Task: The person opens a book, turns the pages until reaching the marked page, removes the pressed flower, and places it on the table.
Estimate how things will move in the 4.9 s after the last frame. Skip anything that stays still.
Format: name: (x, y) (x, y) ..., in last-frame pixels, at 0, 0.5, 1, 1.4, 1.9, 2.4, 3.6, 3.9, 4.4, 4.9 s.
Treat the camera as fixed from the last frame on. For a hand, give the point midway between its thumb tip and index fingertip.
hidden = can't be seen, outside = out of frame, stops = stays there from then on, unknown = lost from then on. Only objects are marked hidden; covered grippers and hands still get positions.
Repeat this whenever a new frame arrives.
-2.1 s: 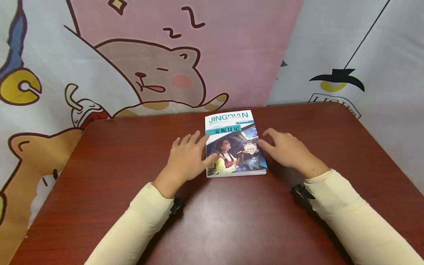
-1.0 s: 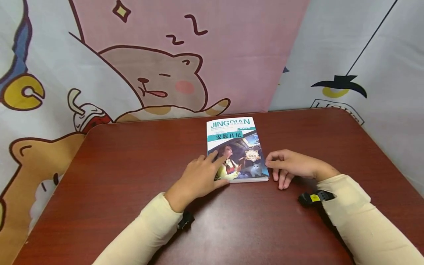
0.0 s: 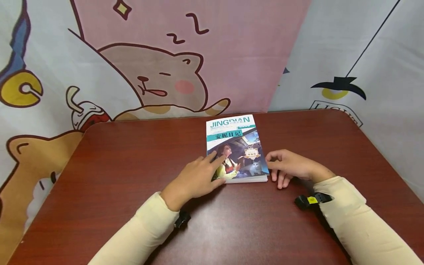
paperback book with teal and white illustrated cover: (235, 148) (237, 148) (237, 147) (236, 146) (235, 146) (234, 146) (229, 146) (225, 145) (220, 146) (218, 148)
left hand: (232, 168) (232, 166) (232, 167) (232, 166) (233, 157) (230, 152) (220, 160) (209, 160) (201, 159) (197, 162)

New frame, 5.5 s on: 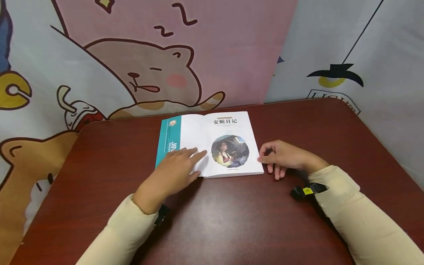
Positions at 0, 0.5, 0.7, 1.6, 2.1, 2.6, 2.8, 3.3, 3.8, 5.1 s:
left hand: (208, 163) (228, 162) (230, 163) unknown

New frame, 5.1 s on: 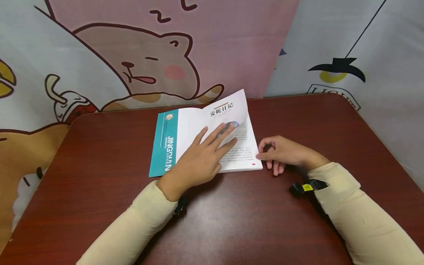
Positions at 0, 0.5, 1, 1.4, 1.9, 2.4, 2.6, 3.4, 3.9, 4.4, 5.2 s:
left hand: (232, 149) (229, 148) (227, 149) (223, 151) (219, 151) (218, 150) (218, 150) (231, 161) (231, 161) (230, 161) (228, 164)

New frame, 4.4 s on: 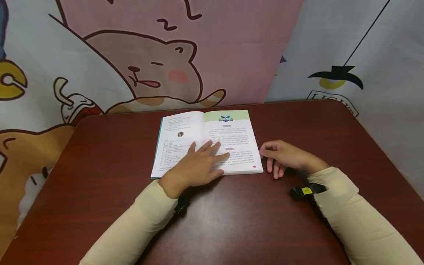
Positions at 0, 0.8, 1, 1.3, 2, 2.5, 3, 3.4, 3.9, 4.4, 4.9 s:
left hand: (232, 163) (230, 166) (230, 166) (230, 166) (231, 160) (236, 152) (232, 155) (229, 150) (224, 153) (219, 152) (219, 153)

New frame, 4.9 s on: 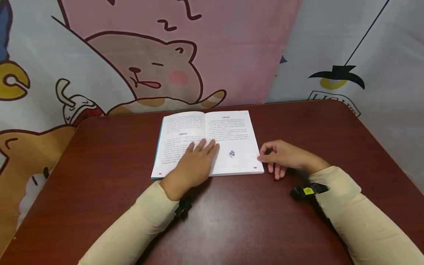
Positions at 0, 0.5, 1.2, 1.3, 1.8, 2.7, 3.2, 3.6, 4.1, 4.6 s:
left hand: (219, 153) (227, 157) (231, 161) (231, 161) (231, 160) (233, 166) (235, 157) (234, 152) (233, 149) (230, 154)

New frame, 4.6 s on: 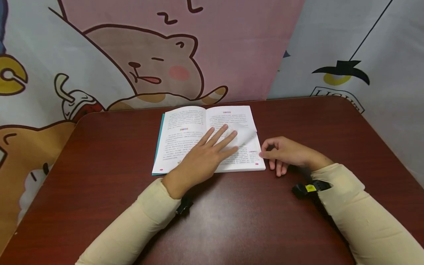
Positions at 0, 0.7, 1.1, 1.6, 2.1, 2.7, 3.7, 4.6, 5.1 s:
left hand: (231, 151) (228, 152) (226, 152) (226, 154) (235, 161) (234, 162) (232, 160) stops

